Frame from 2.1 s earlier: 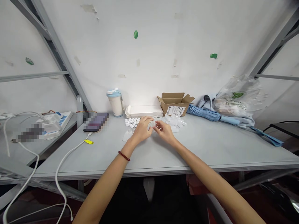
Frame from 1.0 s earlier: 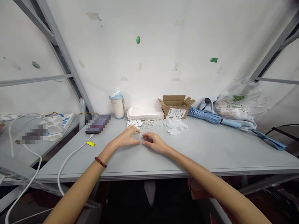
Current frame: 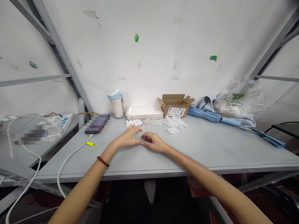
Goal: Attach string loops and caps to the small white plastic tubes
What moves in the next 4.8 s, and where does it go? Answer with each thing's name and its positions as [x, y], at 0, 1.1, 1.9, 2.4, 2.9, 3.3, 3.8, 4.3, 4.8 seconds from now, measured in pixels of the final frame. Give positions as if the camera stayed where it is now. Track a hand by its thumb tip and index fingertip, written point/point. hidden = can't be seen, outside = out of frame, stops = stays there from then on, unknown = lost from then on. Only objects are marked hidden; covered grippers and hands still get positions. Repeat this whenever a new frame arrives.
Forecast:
small white plastic tube: hidden [170, 129] [156, 125] [154, 127] stops
left hand: [143, 142]/[143, 133] [142, 124]/[148, 118] [149, 128]/[154, 123] [153, 129]/[157, 125] [153, 128]/[158, 126] [153, 128]/[158, 126] [153, 123]/[154, 125] [147, 127]/[150, 126] [148, 127]/[151, 126]
right hand: [142, 143]/[141, 138] [173, 128]/[169, 127] [158, 127]/[157, 124] [157, 127]/[157, 124] [158, 126]/[157, 124] [157, 126]/[159, 125] [156, 127]/[158, 126] [157, 126]/[159, 125] [156, 129]/[157, 125]

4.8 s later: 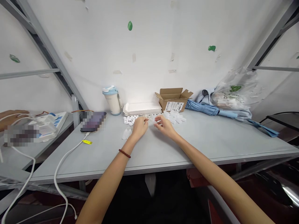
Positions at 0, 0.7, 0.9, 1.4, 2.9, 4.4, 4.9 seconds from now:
small white plastic tube: [152, 123] [153, 123] [153, 123] [153, 122] [142, 131] [142, 135] [142, 135]
left hand: [146, 122]/[150, 122] [152, 121]/[152, 121] [153, 122]/[152, 121] [153, 121]/[152, 121] [142, 137]/[143, 128] [142, 122]/[145, 121] [144, 121]/[146, 116]
right hand: [154, 124]/[155, 120] [153, 125]/[154, 121] [153, 124]/[154, 121] [152, 125]/[153, 121] [159, 124]/[156, 121] [161, 125]/[156, 120] [158, 123]/[155, 116]

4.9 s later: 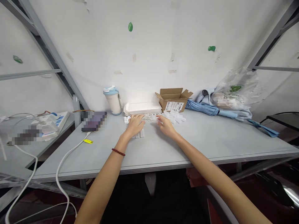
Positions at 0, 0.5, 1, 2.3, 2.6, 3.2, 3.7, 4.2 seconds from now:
left hand: [144, 120]/[146, 116] [148, 124]/[150, 118] [147, 122]/[149, 117] [146, 125]/[152, 121] [147, 125]/[152, 120] [144, 127]/[145, 123] [143, 137]/[145, 128] [143, 136]/[145, 127]

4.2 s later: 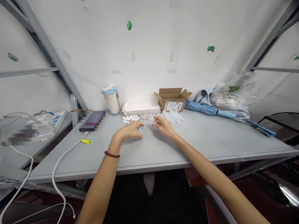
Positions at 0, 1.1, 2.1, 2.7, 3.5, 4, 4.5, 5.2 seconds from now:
small white plastic tube: [150, 123] [152, 124] [147, 131] stops
left hand: [142, 136]/[144, 127] [153, 127]/[156, 119] [149, 135]/[149, 129] [147, 137]/[146, 128] [148, 137]/[146, 129] [147, 137]/[146, 129] [145, 126]/[145, 125] [139, 126]/[146, 126]
right hand: [155, 124]/[152, 118] [153, 122]/[149, 121] [149, 131]/[148, 128] [149, 134]/[146, 129] [148, 136]/[146, 129] [148, 136]/[145, 130] [147, 136]/[145, 130] [146, 137]/[146, 129]

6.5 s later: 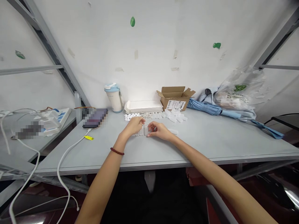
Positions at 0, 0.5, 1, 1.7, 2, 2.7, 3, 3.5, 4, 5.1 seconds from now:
small white plastic tube: [174, 132] [170, 129] [167, 128] [153, 121] [152, 121] [151, 122] [150, 123] [153, 119] [156, 121] [151, 129]
right hand: [147, 136]/[148, 128] [164, 133]/[163, 127] [168, 132]/[166, 128] [156, 124]/[155, 121] [156, 123]/[155, 118] [154, 124]/[151, 119] [153, 124]/[152, 120] [153, 121]/[152, 120] [156, 118]/[153, 120] [153, 127]/[151, 128]

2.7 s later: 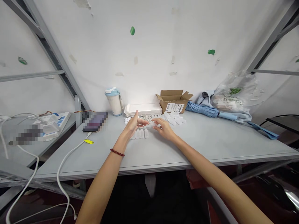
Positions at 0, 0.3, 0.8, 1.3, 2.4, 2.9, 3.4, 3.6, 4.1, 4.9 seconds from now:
small white plastic tube: [151, 125] [150, 126] [153, 122] [156, 124] [151, 132] stops
left hand: [137, 109]/[149, 123] [140, 110]/[151, 122] [151, 119]/[152, 120] [157, 130]/[156, 119] [152, 138]/[153, 128] [150, 139]/[152, 128] stops
right hand: [154, 127]/[151, 122] [153, 126]/[152, 123] [153, 124]/[152, 123] [156, 121]/[153, 122] [153, 129]/[151, 131] [151, 135]/[150, 131] [152, 140]/[150, 131] [150, 139]/[151, 131] [148, 141]/[150, 131] [148, 141]/[150, 130]

